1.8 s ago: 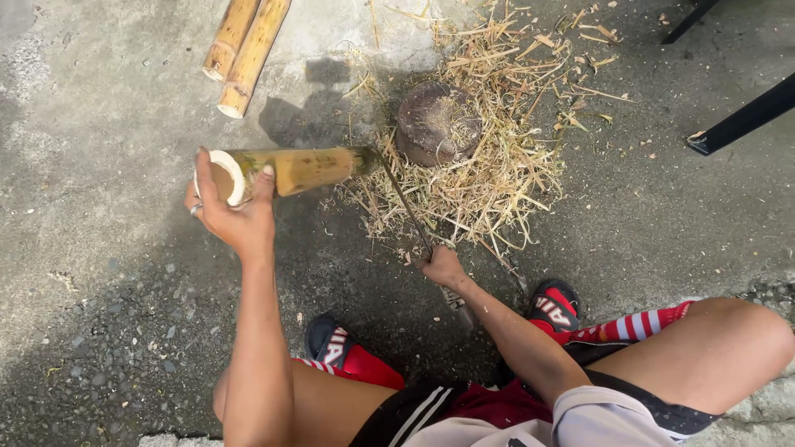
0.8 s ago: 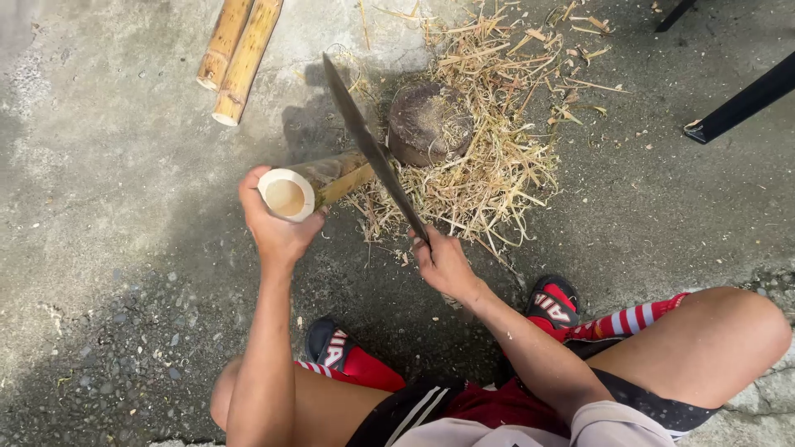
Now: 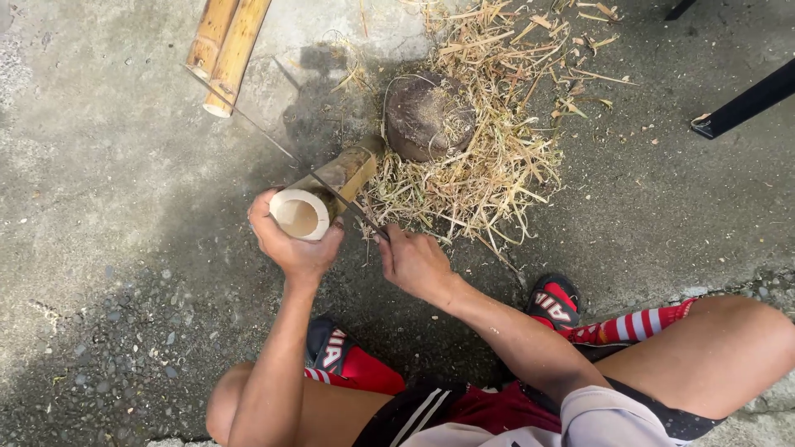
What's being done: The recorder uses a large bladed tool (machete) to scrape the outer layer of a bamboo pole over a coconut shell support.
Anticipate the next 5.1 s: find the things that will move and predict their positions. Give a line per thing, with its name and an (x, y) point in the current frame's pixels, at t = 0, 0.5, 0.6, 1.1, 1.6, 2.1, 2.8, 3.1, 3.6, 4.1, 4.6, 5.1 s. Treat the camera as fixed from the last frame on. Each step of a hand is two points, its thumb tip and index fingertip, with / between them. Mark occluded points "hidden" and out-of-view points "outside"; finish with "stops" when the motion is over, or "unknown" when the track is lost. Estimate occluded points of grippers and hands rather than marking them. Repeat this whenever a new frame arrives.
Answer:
green-yellow bamboo tube: (329, 190) (331, 191) (331, 191) (327, 191) (329, 187) (331, 186) (323, 181) (321, 182) (321, 182) (318, 182) (312, 182) (308, 181)
machete: (304, 170) (284, 166) (325, 150) (279, 175) (306, 163) (332, 145) (284, 162) (305, 159) (284, 169) (336, 146) (349, 153) (335, 151)
left hand: (332, 215)/(273, 193) (333, 222)/(281, 193) (334, 223)/(282, 194) (324, 225)/(270, 198) (330, 219)/(277, 193) (332, 220)/(282, 190) (318, 207)/(264, 188) (319, 210)/(262, 191) (316, 210)/(261, 191) (319, 210)/(263, 186) (308, 204)/(255, 184) (305, 209)/(247, 188)
right hand: (380, 239)/(388, 237) (373, 237)/(378, 232) (383, 219)/(387, 226) (375, 237)/(380, 236) (374, 228)/(379, 228) (387, 211)/(393, 214) (375, 242)/(373, 215) (383, 229)/(382, 217) (374, 236)/(372, 216) (388, 205)/(389, 204) (398, 209)/(400, 202) (390, 203)/(391, 206)

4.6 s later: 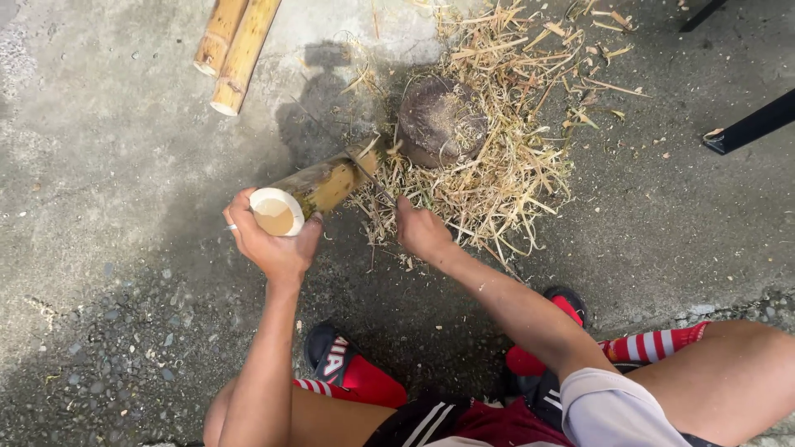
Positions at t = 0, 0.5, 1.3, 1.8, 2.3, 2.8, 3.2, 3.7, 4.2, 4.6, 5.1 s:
machete: (353, 159) (339, 156) (344, 160) (342, 171) (344, 164) (280, 188) (294, 193) (323, 172) (320, 170) (318, 177) (377, 166)
left hand: (311, 212)/(258, 190) (308, 217)/(249, 195) (297, 209)/(238, 190) (299, 211)/(241, 191) (312, 213)/(252, 195) (312, 217)/(265, 200) (313, 220)/(265, 199) (306, 217)/(256, 196) (304, 215)/(254, 195) (300, 213)/(250, 195) (299, 211)/(245, 190)
right hand: (402, 217)/(403, 210) (393, 210)/(395, 213) (396, 211)/(398, 205) (407, 206)/(403, 204) (396, 228)/(393, 215) (375, 252)/(376, 237) (374, 245)/(376, 237) (383, 228)/(388, 231) (382, 228)/(386, 225) (386, 224)/(389, 224) (413, 221)/(416, 216)

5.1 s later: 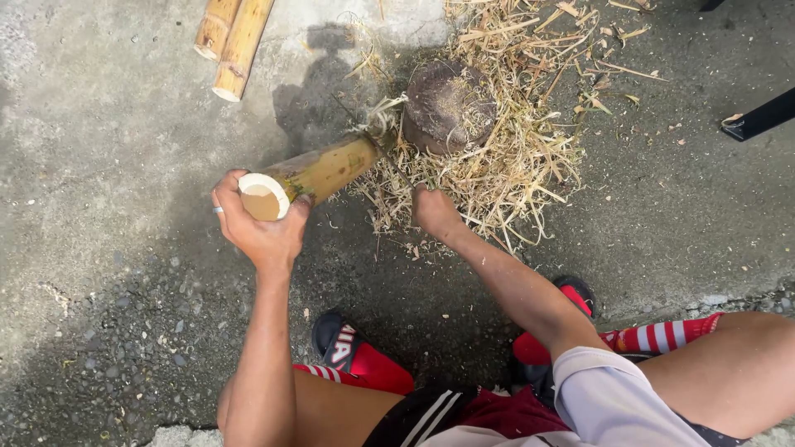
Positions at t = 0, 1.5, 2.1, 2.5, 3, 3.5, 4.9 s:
green-yellow bamboo tube: (313, 175) (306, 178) (319, 171) (332, 177) (337, 183) (338, 185) (331, 182)
machete: (383, 151) (366, 151) (427, 195) (347, 170) (296, 176) (330, 165) (367, 150)
left hand: (301, 197)/(247, 175) (291, 196)/(241, 177) (309, 206)/(266, 153) (325, 208)/(271, 173) (328, 220)/(276, 185) (326, 218)/(278, 186) (315, 217)/(268, 182)
right hand: (419, 207)/(422, 202) (414, 199)/(413, 200) (446, 235)/(448, 247) (407, 237)/(412, 242) (382, 234)/(386, 225) (392, 217)/(396, 224) (401, 191)/(408, 196)

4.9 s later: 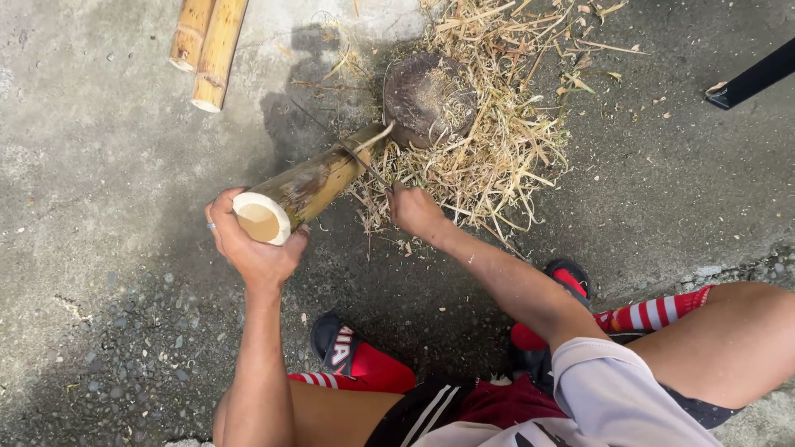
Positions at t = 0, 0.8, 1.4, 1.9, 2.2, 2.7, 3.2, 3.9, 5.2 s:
machete: (348, 150) (349, 151) (352, 160) (409, 159) (393, 167) (310, 160) (286, 173) (318, 157) (303, 179)
left hand: (296, 223)/(243, 192) (289, 217)/(232, 187) (290, 220)/(231, 191) (293, 216)/(237, 189) (293, 215)/(232, 193) (299, 220)/(238, 195) (295, 224)/(235, 199) (295, 223)/(234, 198) (285, 220)/(228, 200)
right hand: (386, 189)/(394, 194) (402, 198)/(404, 203) (396, 206)/(400, 206) (432, 195)/(436, 202) (415, 210)/(418, 225) (370, 214)/(378, 218) (366, 224)/(376, 229) (382, 210)/(388, 222) (370, 224)/(374, 225)

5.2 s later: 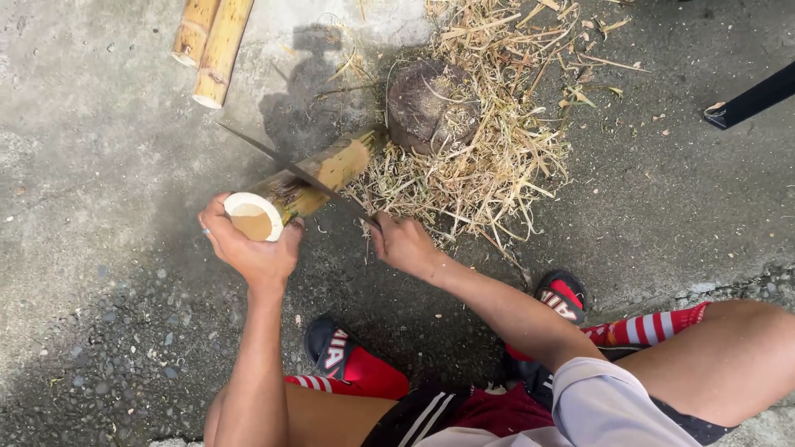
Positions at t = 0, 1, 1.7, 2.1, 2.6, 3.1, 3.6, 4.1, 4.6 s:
machete: (307, 176) (332, 159) (406, 177) (325, 179) (321, 162) (311, 175) (317, 171) (320, 175) (306, 182)
left hand: (290, 218)/(233, 196) (287, 218)/(229, 197) (285, 222)/(228, 197) (303, 232)/(252, 198) (306, 227)/(251, 202) (309, 225)/(248, 200) (307, 221)/(249, 200) (314, 225)/(253, 200) (314, 228)/(254, 199)
right hand: (373, 224)/(376, 224) (387, 208)/(397, 212) (426, 227)/(431, 228) (380, 235)/(387, 240) (373, 225)/(377, 228) (375, 232)/(378, 230) (370, 228)/(373, 232) (376, 230)/(379, 229) (378, 228)/(379, 227)

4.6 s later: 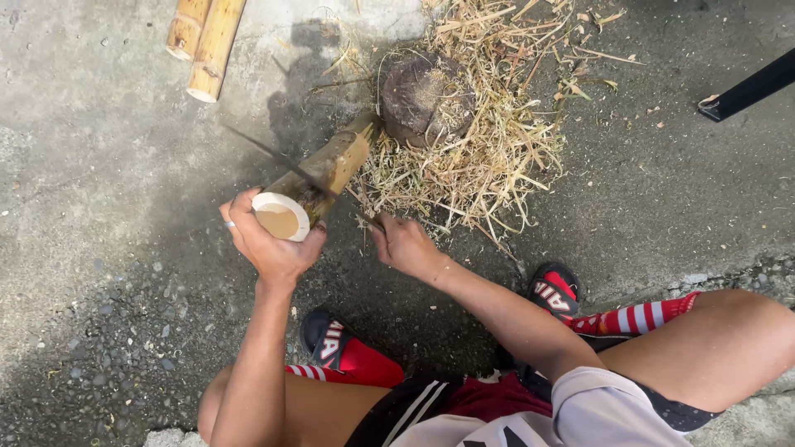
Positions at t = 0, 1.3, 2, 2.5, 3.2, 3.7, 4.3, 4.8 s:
machete: (306, 175) (312, 168) (304, 171) (303, 180) (310, 172) (322, 157) (336, 158) (350, 149)
left hand: (314, 219)/(254, 190) (313, 230)/(257, 198) (311, 230)/(255, 199) (315, 235)/(262, 203) (309, 234)/(257, 202) (296, 229)/(240, 197) stops
right hand: (377, 220)/(378, 219) (379, 218)/(387, 219) (379, 217)/(390, 218) (376, 207)/(386, 209) (379, 207)/(387, 210) (376, 198)/(383, 206) (378, 189)/(383, 195) (390, 177)/(397, 184)

